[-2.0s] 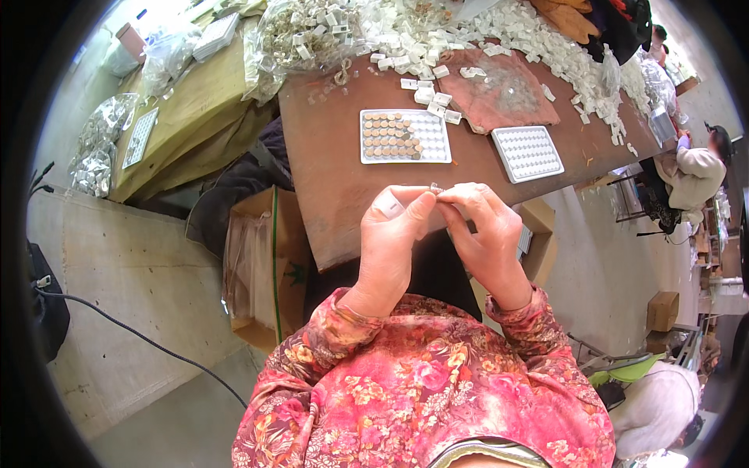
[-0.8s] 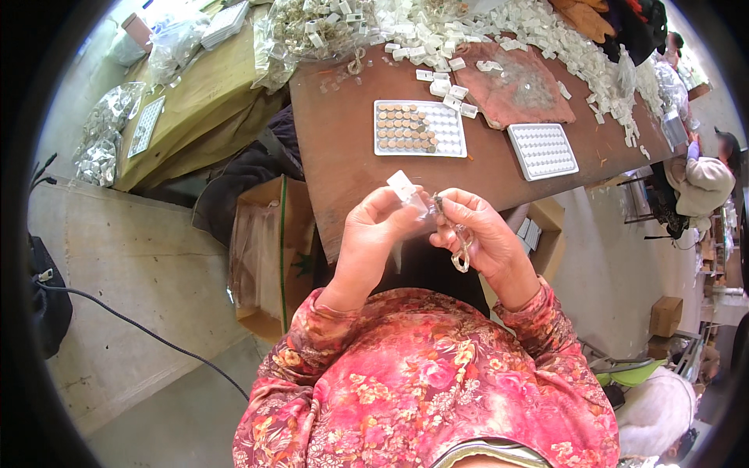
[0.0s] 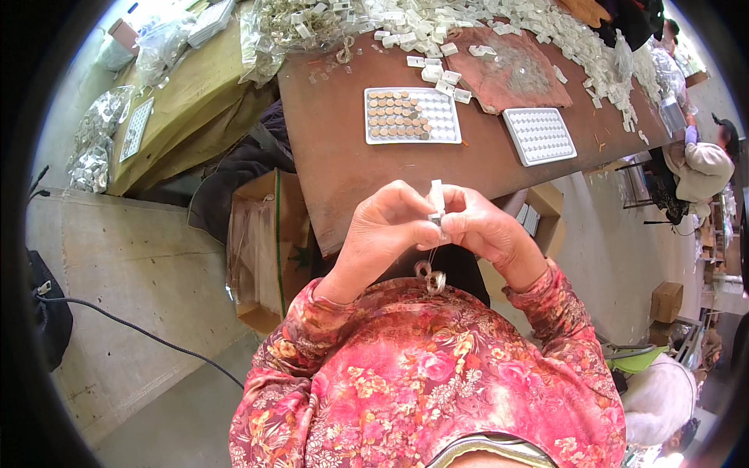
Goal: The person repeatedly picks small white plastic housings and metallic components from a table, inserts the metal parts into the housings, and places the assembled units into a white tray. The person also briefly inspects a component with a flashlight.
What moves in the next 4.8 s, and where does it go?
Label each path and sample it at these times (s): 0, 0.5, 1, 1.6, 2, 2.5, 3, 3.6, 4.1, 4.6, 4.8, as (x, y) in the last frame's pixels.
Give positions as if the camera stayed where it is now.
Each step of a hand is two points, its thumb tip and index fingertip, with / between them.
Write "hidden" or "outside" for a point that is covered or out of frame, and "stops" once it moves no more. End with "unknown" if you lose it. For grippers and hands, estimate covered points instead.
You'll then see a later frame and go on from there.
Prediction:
white plastic battery housing: (437, 201) (413, 180) (403, 182) (412, 181) (417, 186) (409, 172) (400, 137) (404, 135) (408, 135) stops
coiled LED wire with circuit board: (431, 277) (430, 240) (460, 236) (446, 232) (471, 217) (458, 212) (413, 196) (417, 190) (421, 192) (416, 197) (413, 198)
left hand: (435, 227)/(428, 211) (419, 201)/(406, 194) (417, 194)/(400, 193) (425, 200)/(408, 195) (425, 202)/(408, 198) (401, 176)/(403, 176) (387, 147)/(392, 142) (395, 151)/(397, 140) (399, 151)/(399, 140) stops
right hand: (441, 220)/(434, 214) (431, 216)/(424, 213) (448, 222)/(445, 209) (438, 215)/(436, 214) (446, 209)/(448, 209) (433, 204)/(434, 194) (435, 124)/(434, 116) (435, 130)/(432, 122) (431, 153)/(427, 144) (430, 150)/(421, 134) (425, 148)/(418, 137)

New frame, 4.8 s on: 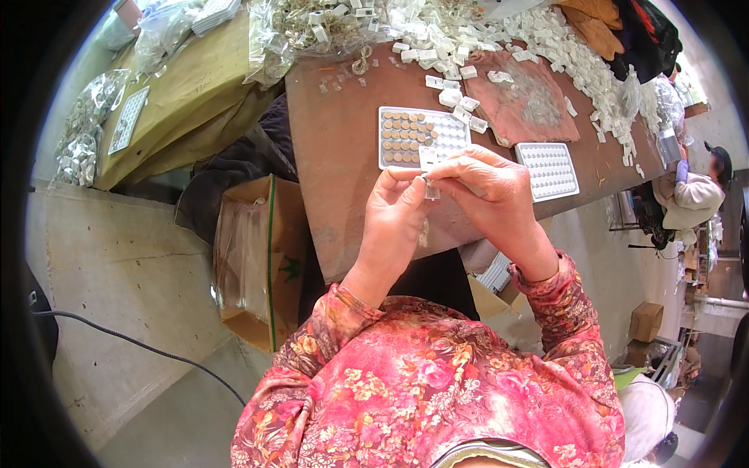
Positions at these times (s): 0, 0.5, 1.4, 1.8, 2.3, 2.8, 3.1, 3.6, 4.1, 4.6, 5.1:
white plastic battery housing: (428, 167) (420, 164) (427, 167) (423, 165) (445, 186) (448, 201) (457, 201) (462, 206) (474, 210) (480, 211) (480, 212)
coiled LED wire with circuit board: (424, 232) (423, 228) (426, 228) (421, 233) (431, 250) (433, 240) (450, 240) (448, 242) (459, 248) (465, 250) (466, 250)
left hand: (415, 181)/(419, 168) (403, 174)/(410, 165) (414, 179)/(417, 168) (410, 176)/(414, 168) (426, 188)/(441, 176) (430, 190)/(451, 178) (440, 196)/(460, 187) (454, 202)/(456, 195) (464, 210)/(462, 201) (470, 208)/(469, 203) (471, 207)/(468, 201)
right hand: (442, 183)/(437, 171) (443, 132)/(444, 122) (441, 177)/(441, 169) (440, 191)/(428, 172) (448, 176)/(450, 165) (454, 212)/(452, 190) (458, 214)/(458, 191) (465, 218)/(463, 196) (474, 221)/(466, 201) (474, 222)/(475, 201) (476, 223)/(475, 203)

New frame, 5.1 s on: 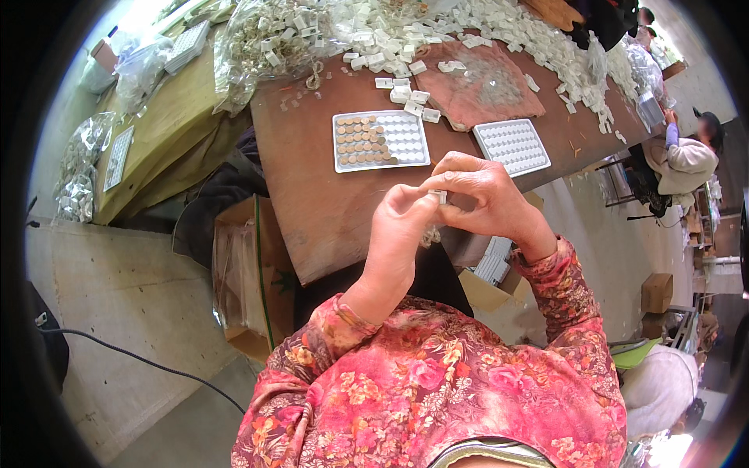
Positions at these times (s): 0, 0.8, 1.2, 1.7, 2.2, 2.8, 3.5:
white plastic battery housing: (438, 197) (453, 199) (450, 198) (385, 168) (390, 178) (389, 173) (389, 172)
coiled LED wire with circuit board: (431, 236) (449, 240) (436, 236) (377, 212) stops
left hand: (428, 194)/(426, 189) (445, 203)/(449, 192) (429, 195)/(444, 186) (369, 173)/(375, 160) (375, 183)/(378, 167) (372, 180)/(376, 166) (371, 174)/(377, 162)
right hand: (434, 208)/(429, 188) (451, 209)/(432, 190) (447, 204)/(437, 187) (475, 113)/(468, 95) (460, 89)/(458, 86) (467, 99)/(465, 98) (443, 133)/(438, 137)

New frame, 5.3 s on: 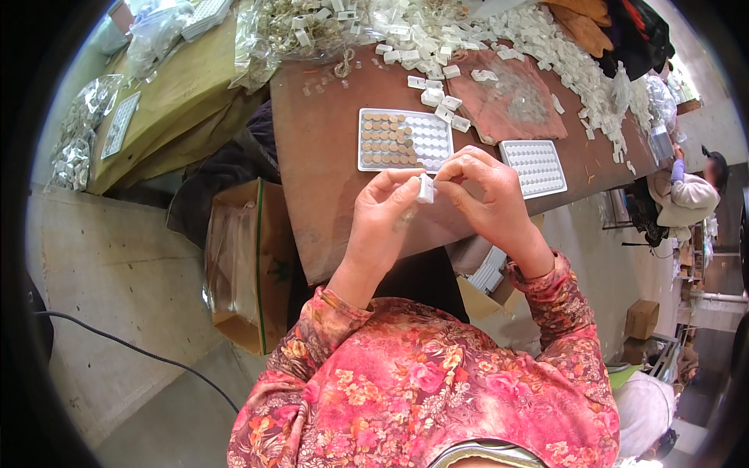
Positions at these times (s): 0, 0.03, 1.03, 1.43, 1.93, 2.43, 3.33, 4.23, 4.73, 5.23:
clear plastic bag of string lights: (302, 29) (302, 29) (302, 29) (302, 29) (302, 29) (302, 29) (302, 29) outside outside outside
left hand: (409, 179)/(419, 169) (410, 180)/(419, 169) (312, 32)/outside (349, 73)/(354, 53) (402, 85)/(392, 79) (421, 74)/(412, 68) (270, 153)/(270, 133) outside outside outside
right hand: (443, 185)/(446, 176) (443, 186)/(446, 177) (481, 212)/(482, 198) (494, 219)/(493, 213) (509, 222)/(509, 215) (493, 207)/(491, 198) (403, 50)/(409, 45) outside outside outside

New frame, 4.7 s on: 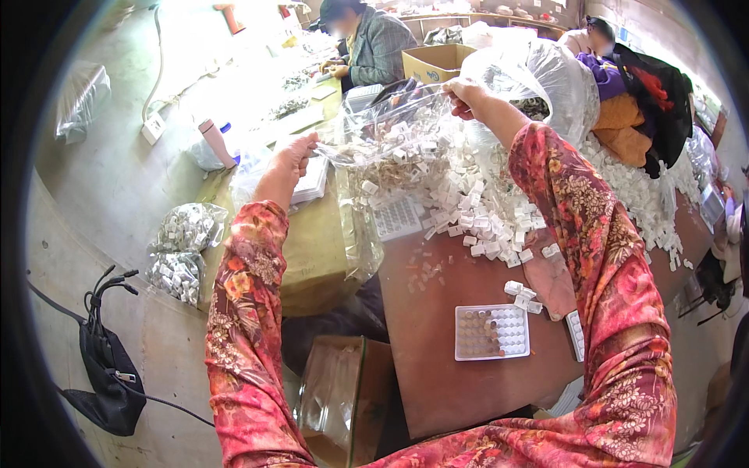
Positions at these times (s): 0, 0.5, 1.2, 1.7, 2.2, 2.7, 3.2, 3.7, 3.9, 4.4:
clear plastic bag of string lights: (386, 143) (386, 165) (409, 190) (405, 188) stops
white plastic battery housing: hidden hidden hidden hidden (397, 364) (402, 349) (406, 305) (420, 246) (440, 260) (438, 278)
bunch of coiled LED wires: hidden hidden hidden (518, 196) (545, 263) (552, 265) stops
left hand: (318, 132)/(314, 143) (324, 157)/(318, 170) (351, 217)/(346, 233) (347, 231)/(350, 241) (396, 347)/(395, 332) (416, 346)/(423, 336) (404, 308)/(414, 289) (414, 253)/(422, 236) (436, 265)/(444, 246) (431, 284)/(438, 264)
right hand: (436, 84)/(444, 93) (446, 109)/(452, 121) (489, 187)/(499, 158) (515, 201)/(511, 185) (557, 271)/(554, 266) (509, 221)/(524, 208) (502, 261)/(507, 240) (520, 281)/(520, 266) (524, 284)/(526, 272) (526, 288)/(528, 277)

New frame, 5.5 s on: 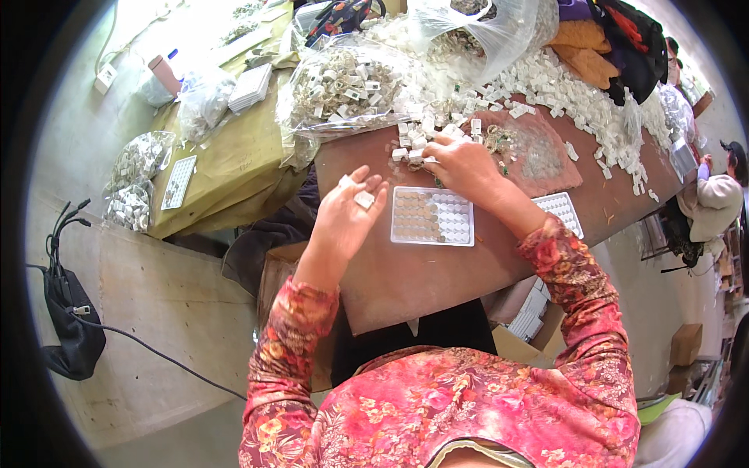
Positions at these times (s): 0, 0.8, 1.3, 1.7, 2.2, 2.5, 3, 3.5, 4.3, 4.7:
white plastic battery housing: (362, 197) (409, 265) (399, 303) (395, 297) (415, 300) (420, 283) (423, 268) (432, 272) stops
coiled LED wire with circuit board: hidden (462, 217) (468, 295) (472, 296) (472, 307) (468, 314) (460, 312) (453, 317) (450, 319) (460, 314)
left hand: (362, 185)/(366, 170) (437, 252)/(437, 240) (432, 283)/(431, 275) (429, 286)/(426, 274) (448, 292)/(440, 282) (428, 285)/(432, 259) (428, 286)/(420, 267) (434, 292)/(429, 281) stops
right hand: (431, 163)/(430, 155) (464, 208)/(475, 206) (480, 290)/(463, 264) (468, 294)/(470, 286) (455, 295)/(457, 285) (464, 282)/(460, 275) (452, 279)/(447, 280) (446, 291)/(444, 290) (446, 303)/(446, 300) (450, 297)/(451, 297)

